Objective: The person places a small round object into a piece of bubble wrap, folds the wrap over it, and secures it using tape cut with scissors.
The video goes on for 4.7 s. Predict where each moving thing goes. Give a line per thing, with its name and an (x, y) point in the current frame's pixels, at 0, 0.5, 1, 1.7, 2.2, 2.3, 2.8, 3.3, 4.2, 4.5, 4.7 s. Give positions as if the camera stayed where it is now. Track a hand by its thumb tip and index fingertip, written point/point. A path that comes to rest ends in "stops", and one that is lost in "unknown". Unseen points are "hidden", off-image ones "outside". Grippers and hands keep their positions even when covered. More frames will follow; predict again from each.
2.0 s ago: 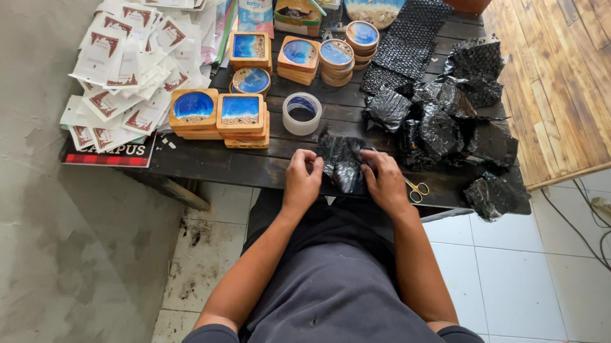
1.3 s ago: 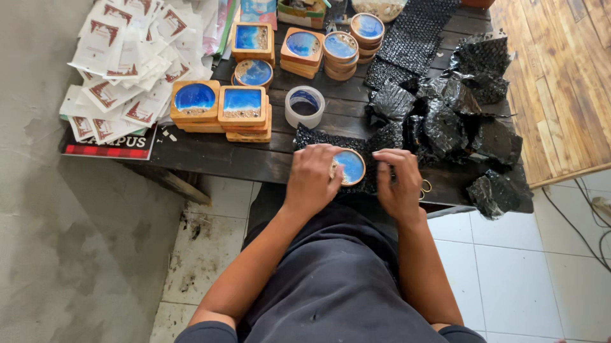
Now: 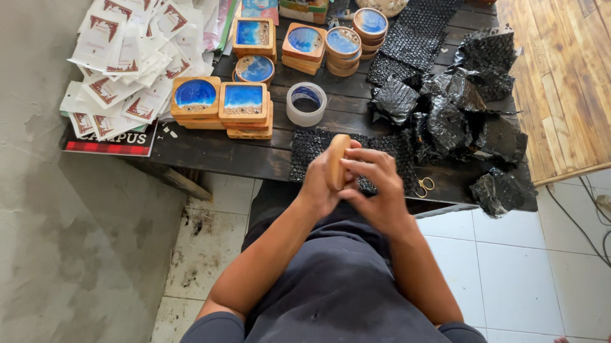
round wooden coaster with blue resin: (337, 162) (359, 162) (364, 167) (380, 176) (362, 159) (362, 160) (365, 152) stops
left hand: (337, 143)/(352, 134) (340, 143)/(345, 144) (346, 146)/(346, 159) (343, 173)/(358, 145) (330, 155)/(336, 130) (330, 155)/(335, 129) (331, 155)/(336, 126) (345, 168)/(334, 124) stops
right hand: (342, 186)/(352, 158) (347, 192)/(362, 156) (387, 172)/(375, 181) (411, 183)/(392, 183) (398, 167)/(376, 155) (396, 167)/(375, 155) (389, 166)/(372, 158) (390, 164)/(374, 157) (389, 166)/(375, 159) stops

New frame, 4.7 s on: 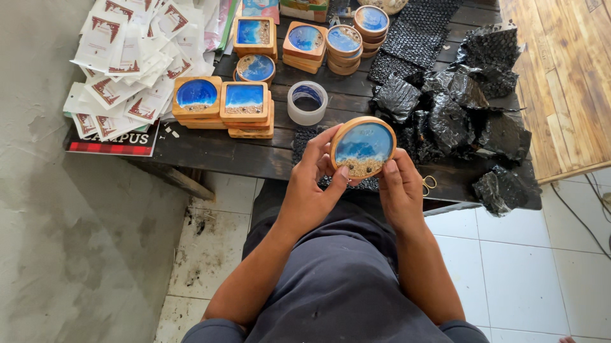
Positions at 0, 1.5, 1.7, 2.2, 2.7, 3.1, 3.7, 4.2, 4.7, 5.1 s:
round wooden coaster with blue resin: (364, 148) (362, 144) (359, 143) (339, 161) (371, 147) (354, 159) (356, 159) (370, 160) (363, 166) (345, 166)
black bubble wrap piece: (359, 183) (359, 183) (359, 183) (359, 183) (359, 183) (331, 157) (337, 157) (366, 155) (377, 158) (353, 150)
left hand: (344, 169)/(333, 125) (342, 162)/(329, 119) (348, 164)/(326, 118) (309, 143)/(358, 128) (328, 146)/(339, 124) (313, 156)/(288, 134) (332, 145)/(331, 141) (357, 176)/(361, 166) (353, 163)/(354, 158) (339, 163)/(325, 157)
right hand: (388, 163)/(373, 158) (386, 161)/(370, 156) (386, 165)/(374, 154) (335, 191)/(345, 172) (350, 175)/(389, 125) (348, 182)/(361, 140) (352, 184)/(362, 143) (395, 166)/(389, 150) (405, 171)/(414, 166) (352, 178)/(352, 168)

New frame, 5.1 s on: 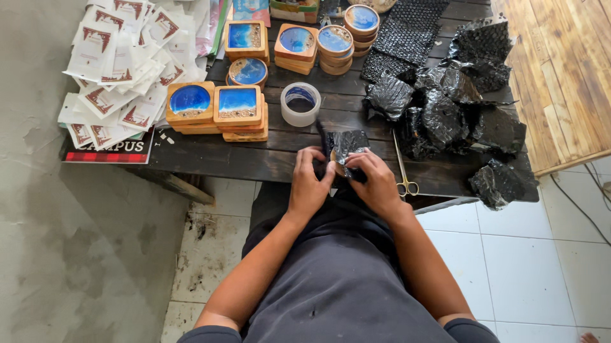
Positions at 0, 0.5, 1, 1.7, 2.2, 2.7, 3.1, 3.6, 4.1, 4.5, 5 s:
black bubble wrap piece: (347, 151) (343, 150) (334, 153) (342, 150) (342, 149) (341, 158) stops
roll of clear tape: (301, 104) (301, 104) (301, 104) (301, 104) (301, 104) (301, 104) (301, 104) (301, 104) (297, 99) (306, 105) (300, 122)
gold-handled scissors: (403, 173) (403, 173) (403, 173) (403, 173) (403, 173) (403, 173) (403, 173) (403, 173) (409, 161) (406, 169) (397, 163)
left hand: (333, 164)/(320, 158) (328, 162)/(323, 159) (320, 161)/(312, 158) (365, 179)/(350, 165) (351, 171)/(357, 150) (317, 135)/(317, 127) (307, 134)/(304, 134) (303, 118)/(299, 108) (324, 104)/(321, 90) (306, 87)/(305, 87) (294, 104)/(292, 105)
right hand: (348, 178)/(347, 168) (339, 185)/(332, 171) (337, 170)/(328, 157) (359, 182)/(362, 137) (347, 191)/(358, 144) (341, 192)/(349, 139) (328, 183)/(328, 152) (331, 175)/(330, 155) (395, 174)/(397, 168) (414, 190)/(415, 176) (419, 181)/(416, 168)

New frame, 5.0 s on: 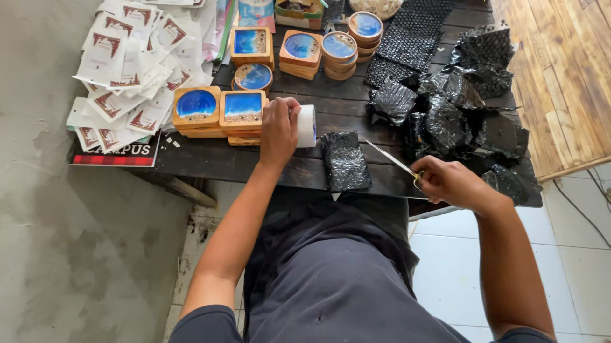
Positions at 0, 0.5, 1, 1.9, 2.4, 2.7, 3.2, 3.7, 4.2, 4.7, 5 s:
roll of clear tape: (305, 126) (310, 132) (310, 133) (312, 132) (312, 131) (313, 132) (316, 122) (315, 129) (313, 107) stops
gold-handled scissors: (402, 166) (362, 120) (346, 120) (344, 117) (348, 117) (369, 108) (361, 121) (365, 124) stops
small strip of clear tape: hidden hidden hidden hidden hidden (315, 111) (318, 98) (325, 137) (382, 132) (387, 159) (384, 167)
left hand: (299, 108)/(296, 109) (308, 114)/(305, 115) (308, 116)/(305, 116) (308, 115)/(306, 116) (307, 114)/(305, 114) (310, 115)/(306, 109) (318, 102)/(308, 87) (326, 138)/(313, 115) (329, 116)/(312, 92) (349, 198)/(348, 163) (346, 195)/(350, 178)
right hand: (422, 184)/(419, 171) (390, 148)/(390, 124) (376, 143)/(375, 119) (375, 134)/(374, 116) (381, 138)/(379, 115) (392, 130)/(392, 109) (372, 145)/(380, 130) (335, 136)/(332, 146) (376, 156)/(378, 148) (357, 192)/(377, 153) (358, 193)/(376, 162)

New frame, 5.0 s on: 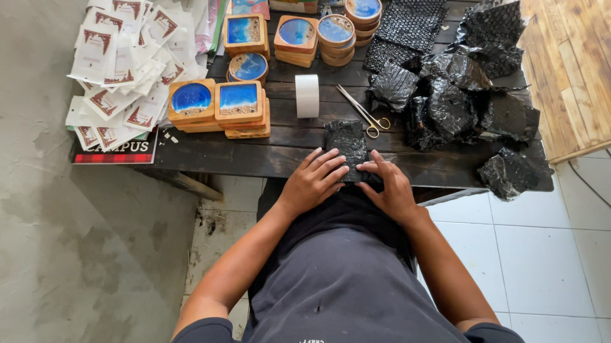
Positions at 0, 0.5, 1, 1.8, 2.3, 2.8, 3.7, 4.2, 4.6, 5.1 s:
black bubble wrap piece: (347, 152) (345, 152) (345, 153) (358, 197) (348, 229) (350, 228) (351, 228) (351, 228) (349, 228) (355, 235)
small strip of clear tape: (384, 155) (380, 138) (374, 151) (426, 141) (394, 171) hidden hidden hidden hidden (354, 211)
left hand: (346, 185)/(349, 168) (349, 183)/(346, 162) (346, 184)/(345, 163) (356, 186)/(356, 172) (343, 208)/(346, 201) (346, 203)/(346, 199) (349, 206)/(349, 202) (341, 204)/(346, 204) (340, 204)/(344, 205) (356, 216)/(347, 210)
right hand: (359, 183)/(375, 151) (358, 172)/(372, 140) (353, 184)/(359, 145) (365, 188)/(407, 140) (371, 210)/(389, 180) (371, 212)/(385, 209) (362, 198)/(378, 188) (356, 205)/(375, 193) (357, 207)/(373, 195) (356, 203)/(365, 197)

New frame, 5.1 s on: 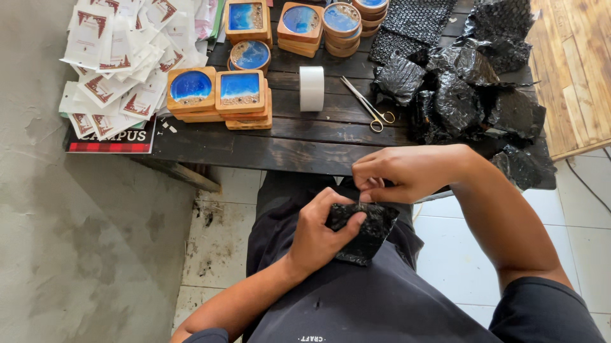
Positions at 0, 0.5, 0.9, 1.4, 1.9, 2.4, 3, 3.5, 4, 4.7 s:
black bubble wrap piece: (363, 232) (362, 238) (361, 239) (332, 190) (343, 186) (354, 196) (358, 214) (362, 222) stops
small strip of clear tape: (361, 207) (360, 222) (365, 227) (361, 230) (358, 233) (341, 181) (328, 179) (338, 183) (340, 179) (371, 160)
left hand: (362, 212)/(352, 205) (364, 231)/(349, 220) (369, 241)/(353, 224) (328, 172)/(317, 162) (323, 177)/(299, 154) (346, 203)/(350, 193) (346, 201)/(343, 192) (351, 203)/(351, 197) (354, 208)/(351, 208) (354, 206)/(355, 199)
right hand: (362, 199)/(371, 192) (357, 206)/(365, 213) (351, 224)/(365, 228) (350, 212)/(346, 195) (369, 186)/(372, 161) (366, 204)/(364, 179) (365, 201)/(368, 195) (366, 176)/(344, 163) (342, 179)/(342, 180) (373, 165)/(372, 167)

